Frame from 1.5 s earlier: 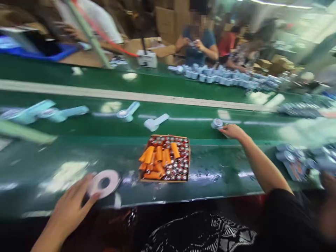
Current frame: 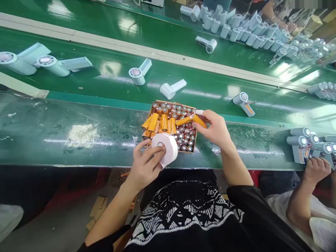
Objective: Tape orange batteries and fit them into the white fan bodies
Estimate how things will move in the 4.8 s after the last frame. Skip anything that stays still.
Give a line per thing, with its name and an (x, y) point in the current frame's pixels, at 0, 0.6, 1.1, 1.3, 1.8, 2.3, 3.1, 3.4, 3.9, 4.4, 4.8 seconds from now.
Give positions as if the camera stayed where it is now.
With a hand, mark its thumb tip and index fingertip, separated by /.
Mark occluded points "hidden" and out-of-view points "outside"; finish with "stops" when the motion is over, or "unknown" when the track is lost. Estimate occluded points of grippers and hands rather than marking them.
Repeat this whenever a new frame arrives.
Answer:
white tape roll: (165, 149) (168, 148) (173, 149) (175, 149) (153, 155) (161, 157) (177, 149) (181, 149) (193, 141) (190, 135) (116, 134)
orange battery: (198, 120) (196, 117) (198, 128) (199, 131) (191, 146) (188, 153) (211, 141) (207, 142) (217, 136) (224, 138) (250, 130)
left hand: (157, 156)/(165, 154) (162, 156)/(171, 154) (166, 157)/(175, 154) (168, 158)/(177, 154) (178, 154)/(170, 144) (171, 154)/(169, 157) (172, 155)/(181, 155) (174, 153)/(184, 153) (186, 147)/(194, 144) (194, 143)/(199, 136) (124, 144)/(119, 126)
right hand: (195, 123)/(193, 113) (195, 123)/(188, 117) (192, 137)/(197, 131) (196, 140)/(200, 134) (191, 153)/(197, 148) (186, 158)/(182, 150) (202, 154)/(202, 144) (199, 153)/(203, 151) (208, 147)/(208, 139) (218, 136)/(221, 133) (247, 131)/(256, 127)

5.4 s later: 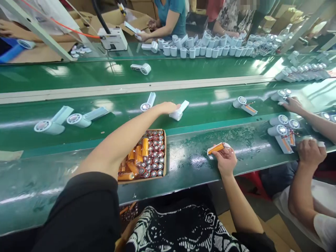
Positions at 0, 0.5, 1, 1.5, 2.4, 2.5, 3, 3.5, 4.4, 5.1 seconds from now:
white tape roll: hidden hidden (81, 179) (81, 179) (73, 184) (80, 179) (82, 197) (77, 194) (123, 176) (126, 172)
white fan body: (179, 111) (188, 115) (190, 118) (193, 116) (202, 105) (198, 105) (220, 104) stops
orange battery: (216, 148) (213, 121) (203, 117) (202, 117) (213, 109) (208, 110) (228, 108) stops
orange battery: hidden hidden hidden hidden hidden hidden hidden (123, 157) (109, 170) (132, 158)
left hand: (179, 106)/(175, 109) (182, 118)/(184, 119) (188, 114)/(190, 115) (190, 112)/(192, 113) (77, 183)/(83, 176) (77, 191)/(84, 181) (81, 207)/(81, 204) (84, 203)/(78, 193) (116, 191)/(126, 180) (142, 176)/(131, 168)
right hand: (212, 150)/(222, 146) (209, 122)/(216, 117) (196, 118)/(197, 116) (196, 119)/(198, 116) (199, 114)/(200, 113) (189, 117)/(190, 116) (103, 243)/(117, 235) (148, 145)/(137, 148) (135, 174)/(138, 153) (140, 162)/(155, 139)

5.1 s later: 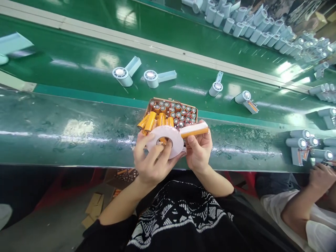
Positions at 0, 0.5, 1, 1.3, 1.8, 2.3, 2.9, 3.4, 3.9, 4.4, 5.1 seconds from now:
white tape roll: (165, 142) (87, 139) (93, 142) (93, 142) (93, 142) (93, 142) (93, 142) (88, 139) (125, 154) (59, 162) (137, 145)
white fan body: (216, 86) (216, 86) (216, 86) (223, 86) (220, 107) (223, 107) (227, 107) (229, 95) (252, 100) stops
orange battery: (194, 131) (247, 124) (247, 137) (246, 138) (248, 115) (237, 111) (229, 111) (234, 102) (257, 108) stops
left hand: (175, 149)/(175, 140) (110, 149)/(104, 139) (215, 103)/(212, 98) (229, 97)/(224, 91) (218, 107)/(218, 108) (226, 104)/(226, 105) (233, 103)/(236, 101) (92, 145)/(92, 140) (119, 166)/(126, 163) (105, 168)/(84, 157) (126, 158)/(142, 148)
right hand: (186, 136)/(196, 117) (243, 126)/(260, 117) (246, 138)/(255, 139) (246, 140)/(253, 140) (245, 118)/(252, 113) (232, 113)/(233, 106) (227, 113)/(228, 111) (231, 103)/(236, 104) (158, 181)/(153, 152) (149, 129)/(139, 126) (159, 141)/(170, 148)

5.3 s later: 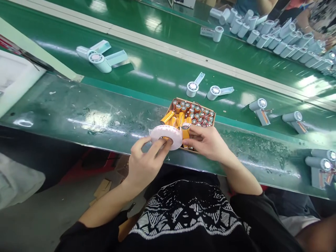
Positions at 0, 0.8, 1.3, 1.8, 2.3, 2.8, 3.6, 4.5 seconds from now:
white tape roll: (166, 137) (132, 130) (141, 130) (141, 130) (141, 130) (140, 121) (87, 132) (159, 129)
white fan body: (217, 92) (217, 92) (232, 96) (231, 105) (234, 105) (267, 110) stops
orange battery: (186, 133) (266, 135) (279, 143) (260, 109) (238, 109) (274, 116) stops
left hand: (160, 146)/(169, 141) (133, 136)/(131, 124) (232, 104)/(230, 98) (227, 107)/(227, 105) (232, 101)/(234, 99) (160, 120)/(162, 120) (120, 141)/(111, 138) (152, 142)/(170, 134)
right hand: (180, 140)/(187, 141) (264, 134)/(277, 127) (278, 143)/(289, 134) (255, 112)/(262, 102) (234, 110)/(232, 106) (247, 125)/(247, 119) (157, 192)/(160, 190) (182, 131)/(181, 133)

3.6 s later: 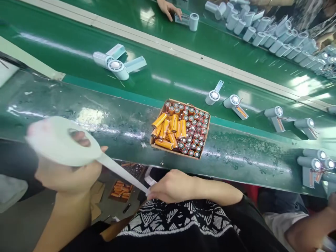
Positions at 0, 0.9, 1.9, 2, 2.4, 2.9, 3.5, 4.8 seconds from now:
white tape roll: (64, 141) (149, 135) (119, 129) (111, 133) (114, 131) (114, 131) (114, 131) (121, 140)
white fan body: (214, 94) (214, 94) (214, 94) (214, 94) (214, 94) (229, 105) (221, 106) (249, 111)
orange battery: hidden (172, 134) (255, 128) (248, 134) (249, 146) (269, 151) (221, 106) (252, 118)
left hand: (106, 148)/(94, 147) (142, 148)/(161, 140) (135, 139)/(134, 127) (125, 139)/(124, 123) (213, 106)/(211, 94) (221, 108)/(222, 104) (220, 102)/(221, 103) (124, 149)/(127, 146)
right hand: (148, 201)/(151, 197) (174, 136)/(173, 138) (258, 128)/(262, 119) (258, 135)/(262, 126) (259, 148)/(261, 143) (272, 152)/(283, 149) (221, 108)/(223, 106) (156, 172)/(156, 153)

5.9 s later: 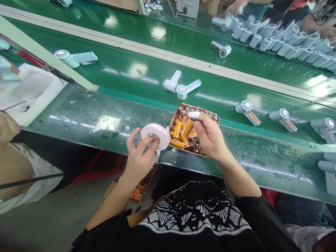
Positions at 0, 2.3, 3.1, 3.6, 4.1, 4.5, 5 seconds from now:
white tape roll: (155, 137) (121, 134) (121, 134) (123, 133) (146, 147) (130, 140) (162, 140)
white fan body: (186, 90) (216, 102) (221, 100) (233, 105) (237, 109) stops
orange battery: (188, 127) (246, 111) (225, 108) (239, 109) (244, 115) stops
left hand: (149, 148)/(161, 141) (231, 106)/(224, 101) (216, 100)/(218, 96) (124, 144)/(125, 136) (145, 151)/(149, 150) (144, 148)/(141, 140) (154, 150)/(167, 143)
right hand: (190, 124)/(181, 115) (238, 108)/(238, 103) (220, 110)/(220, 111) (231, 107)/(231, 107) (161, 188)/(162, 184) (177, 140)/(171, 138) (174, 137)/(177, 127)

